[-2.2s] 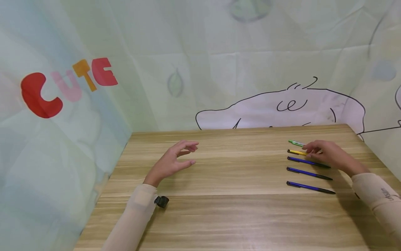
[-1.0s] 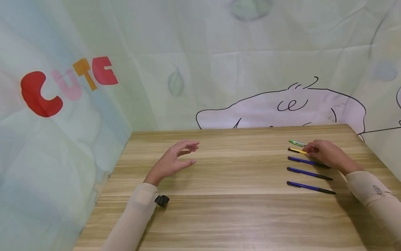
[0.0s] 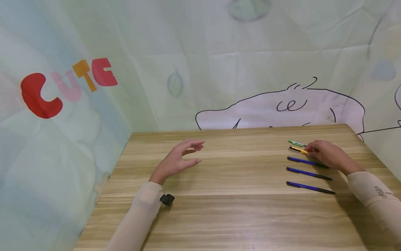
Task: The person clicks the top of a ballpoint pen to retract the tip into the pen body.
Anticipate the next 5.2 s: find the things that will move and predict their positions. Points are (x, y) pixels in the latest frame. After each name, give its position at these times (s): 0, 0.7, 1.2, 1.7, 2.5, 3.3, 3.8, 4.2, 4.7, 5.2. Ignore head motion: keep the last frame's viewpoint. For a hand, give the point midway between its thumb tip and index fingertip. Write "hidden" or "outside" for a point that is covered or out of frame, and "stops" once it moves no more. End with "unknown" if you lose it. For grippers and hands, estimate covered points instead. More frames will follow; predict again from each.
yellow and black ballpoint pen: (306, 152) (306, 151) (307, 149) (306, 147) (306, 147) (299, 146) (296, 148) (294, 148) (291, 148) (286, 146)
left hand: (196, 151) (199, 150) (201, 149) (204, 147) (206, 147) (212, 145) (216, 144) (219, 143) (222, 143) (225, 142)
right hand: (296, 153) (296, 152) (295, 148) (293, 147) (292, 145) (287, 146) (285, 147) (283, 147) (280, 147) (275, 146)

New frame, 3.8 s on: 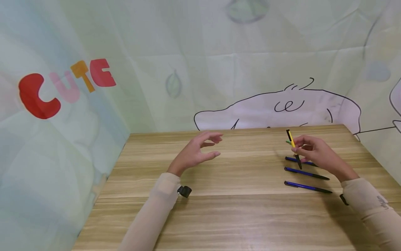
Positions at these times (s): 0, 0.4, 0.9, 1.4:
yellow and black ballpoint pen: (294, 148) (292, 148) (288, 148) (283, 146)
left hand: (214, 144) (217, 143) (220, 143) (223, 142)
right hand: (282, 147) (280, 147) (277, 147) (272, 146)

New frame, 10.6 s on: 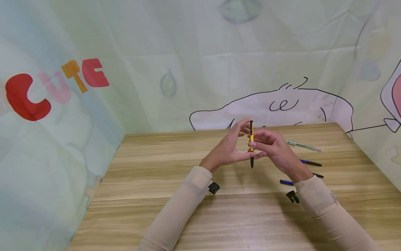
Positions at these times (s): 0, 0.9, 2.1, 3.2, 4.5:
yellow and black ballpoint pen: (252, 142) (252, 142) (252, 141) (253, 142) (260, 151)
left hand: (246, 137) (246, 136) (245, 136) (243, 136) (225, 147)
right hand: (241, 141) (242, 142) (241, 142) (243, 142) (250, 152)

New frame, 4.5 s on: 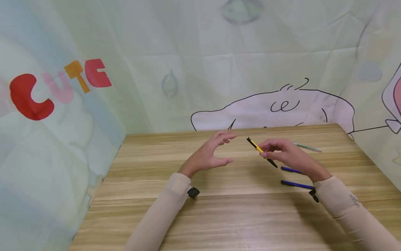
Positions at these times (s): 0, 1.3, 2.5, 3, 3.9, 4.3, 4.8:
yellow and black ballpoint pen: (261, 151) (286, 146) (296, 147) (299, 149) (299, 152) stops
left hand: (227, 148) (192, 150) (182, 152) stops
right hand: (251, 153) (275, 146) (287, 147) (289, 149) (289, 152) stops

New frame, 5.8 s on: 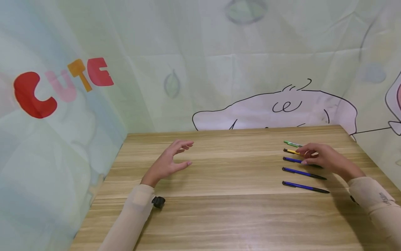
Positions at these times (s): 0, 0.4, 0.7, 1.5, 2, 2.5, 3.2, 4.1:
blue and black ballpoint pen: (302, 162) (302, 162) (303, 162) (302, 157) (300, 154) (295, 150) (284, 147) (274, 144)
left hand: (186, 152) (186, 152) (187, 152) (192, 150) (199, 146) (207, 143) (216, 140) (226, 138)
right hand: (289, 156) (290, 160) (291, 161) (290, 158) (288, 154) (284, 150) (273, 147) (263, 145)

